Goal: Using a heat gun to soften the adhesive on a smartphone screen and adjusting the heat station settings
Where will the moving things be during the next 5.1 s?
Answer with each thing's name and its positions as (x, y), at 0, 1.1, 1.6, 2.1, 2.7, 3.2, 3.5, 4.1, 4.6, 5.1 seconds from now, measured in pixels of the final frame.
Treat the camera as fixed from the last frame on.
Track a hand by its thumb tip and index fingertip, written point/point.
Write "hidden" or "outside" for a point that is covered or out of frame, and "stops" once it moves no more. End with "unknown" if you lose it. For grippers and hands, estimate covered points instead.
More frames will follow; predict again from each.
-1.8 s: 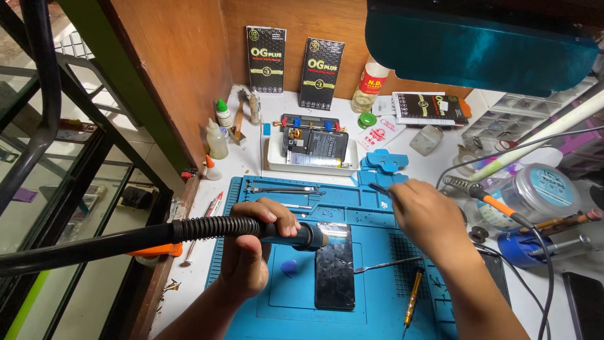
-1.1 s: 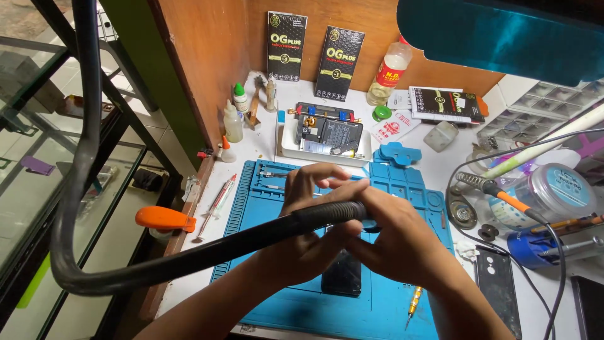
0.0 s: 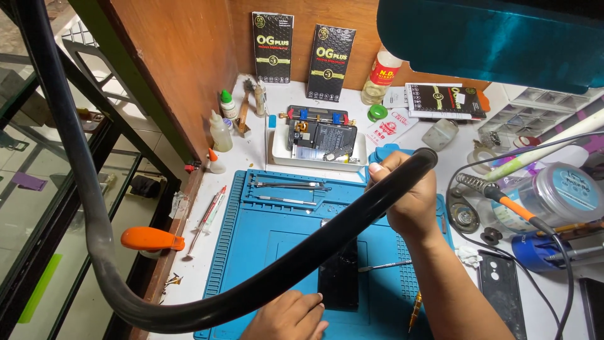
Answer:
hot air gun with black hose: (401, 184) (399, 212) (396, 235) (411, 254) (405, 240) (406, 244) (407, 249) (405, 259) (406, 271) (408, 287)
left hand: (326, 326)/(326, 310) (319, 320)/(323, 307) (174, 319)/(99, 294) (220, 331)/(224, 296) (256, 250)/(264, 228) (254, 253)/(260, 229) (252, 254)/(258, 231) (250, 257)/(258, 233) stops
right hand: (371, 166)/(381, 187) (378, 195)/(391, 216) (371, 214)/(383, 235) (399, 241)/(406, 259) (396, 218)/(406, 236) (396, 223)/(408, 241) (396, 230)/(407, 247) (393, 238)/(405, 255) (395, 251)/(408, 271) (396, 268)/(410, 289)

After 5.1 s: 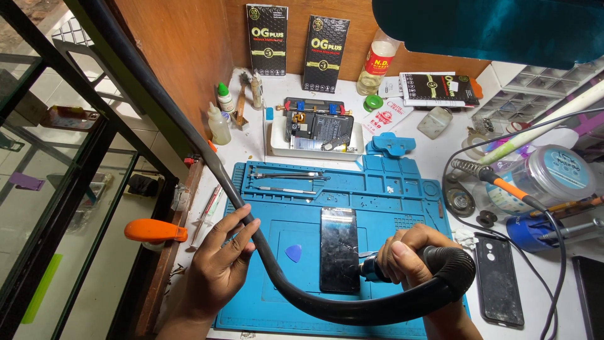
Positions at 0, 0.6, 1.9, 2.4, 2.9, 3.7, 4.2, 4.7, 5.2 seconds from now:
hot air gun with black hose: (406, 264) (408, 281) (402, 288) (393, 288) (381, 286) (360, 283) (348, 275) (349, 261) (347, 246)
left hand: (251, 245)/(259, 223) (249, 246)/(258, 225) (247, 247)/(257, 227) (240, 253)/(253, 225) stops
right hand: (394, 247)/(408, 266) (393, 262)/(407, 282) (387, 271)/(400, 290) (378, 272)/(388, 290) (369, 270)/(376, 288) (347, 268)/(360, 286) (337, 260)/(350, 278) (339, 246)/(353, 263) (339, 230)/(351, 247)

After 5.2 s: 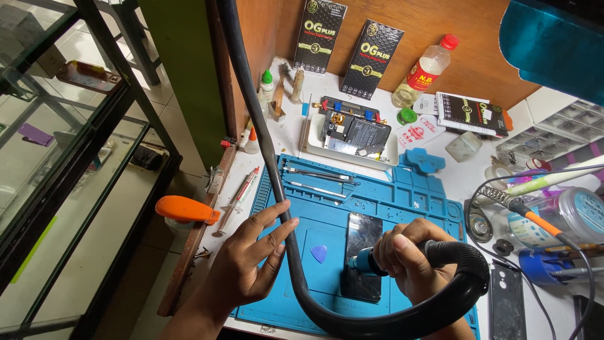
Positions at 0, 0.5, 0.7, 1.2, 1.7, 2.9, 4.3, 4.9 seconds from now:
hot air gun with black hose: (401, 257) (403, 240) (403, 234) (404, 217) (403, 204) (400, 201) (399, 232) (397, 249)
right hand: (397, 240)/(405, 259) (398, 220)/(408, 241) (400, 214)/(408, 234) (399, 196)/(407, 216) (397, 183)/(406, 202) (393, 181)/(402, 197) (391, 211)/(402, 231) (389, 227)/(401, 246)

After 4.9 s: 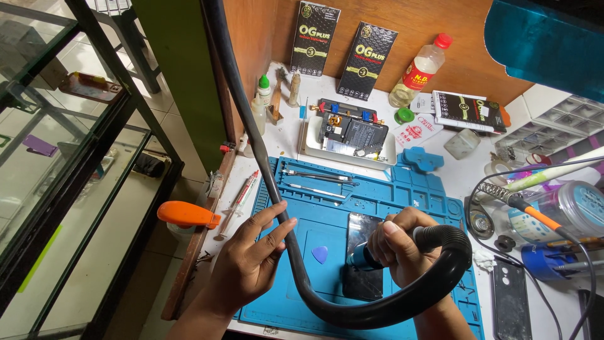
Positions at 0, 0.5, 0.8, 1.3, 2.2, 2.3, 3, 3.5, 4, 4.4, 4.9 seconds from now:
hot air gun with black hose: (394, 247) (395, 260) (395, 268) (396, 283) (419, 296) (421, 296) (439, 300) (449, 302) (433, 297) (419, 292) (409, 284)
right hand: (386, 225)/(398, 244) (385, 238)/(398, 257) (385, 246)/(399, 265) (384, 263)/(397, 281) (408, 275)/(418, 295) (413, 277)/(422, 295) (433, 278)/(438, 301) (441, 281)/(447, 305) (428, 278)/(430, 298) (416, 274)/(420, 294) (405, 267)/(411, 288)

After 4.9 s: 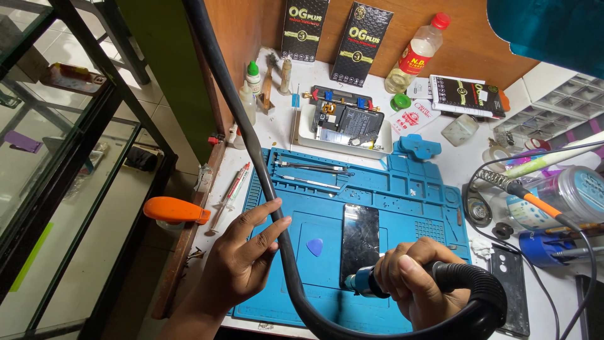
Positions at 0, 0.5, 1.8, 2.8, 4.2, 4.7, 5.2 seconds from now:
hot air gun with black hose: (406, 279) (403, 267) (403, 225) (400, 195) (403, 192) (400, 207) (396, 226)
right hand: (402, 261)/(408, 282) (400, 249)/(407, 270) (397, 205)/(407, 224) (394, 171)/(403, 191) (396, 169)/(403, 188) (389, 185)/(397, 203) (385, 203)/(397, 222)

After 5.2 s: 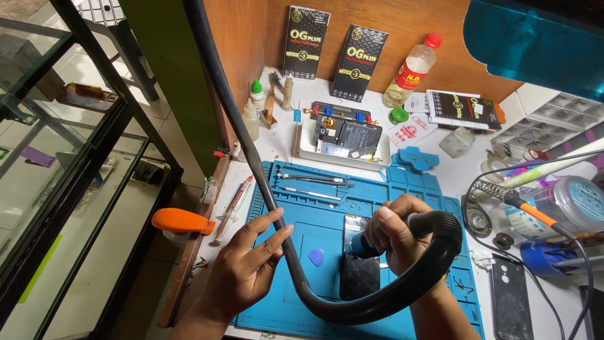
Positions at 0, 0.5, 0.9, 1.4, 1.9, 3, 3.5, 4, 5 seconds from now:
hot air gun with black hose: (393, 234) (390, 250) (389, 262) (389, 280) (396, 290) (438, 300) (449, 286) (450, 257) (444, 211)
left hand: (277, 248)/(292, 227) (276, 248)/(292, 228) (277, 247)/(293, 227) (276, 247)/(292, 227) (277, 250)/(293, 229) (282, 258)/(289, 226) (286, 262)/(292, 227) stops
right hand: (381, 212)/(394, 230) (378, 227)/(393, 247) (375, 238)/(389, 260) (374, 258)/(389, 278) (383, 268)/(396, 287) (425, 277)/(434, 300) (439, 264)/(448, 287) (443, 237)/(451, 259) (438, 190)/(444, 210)

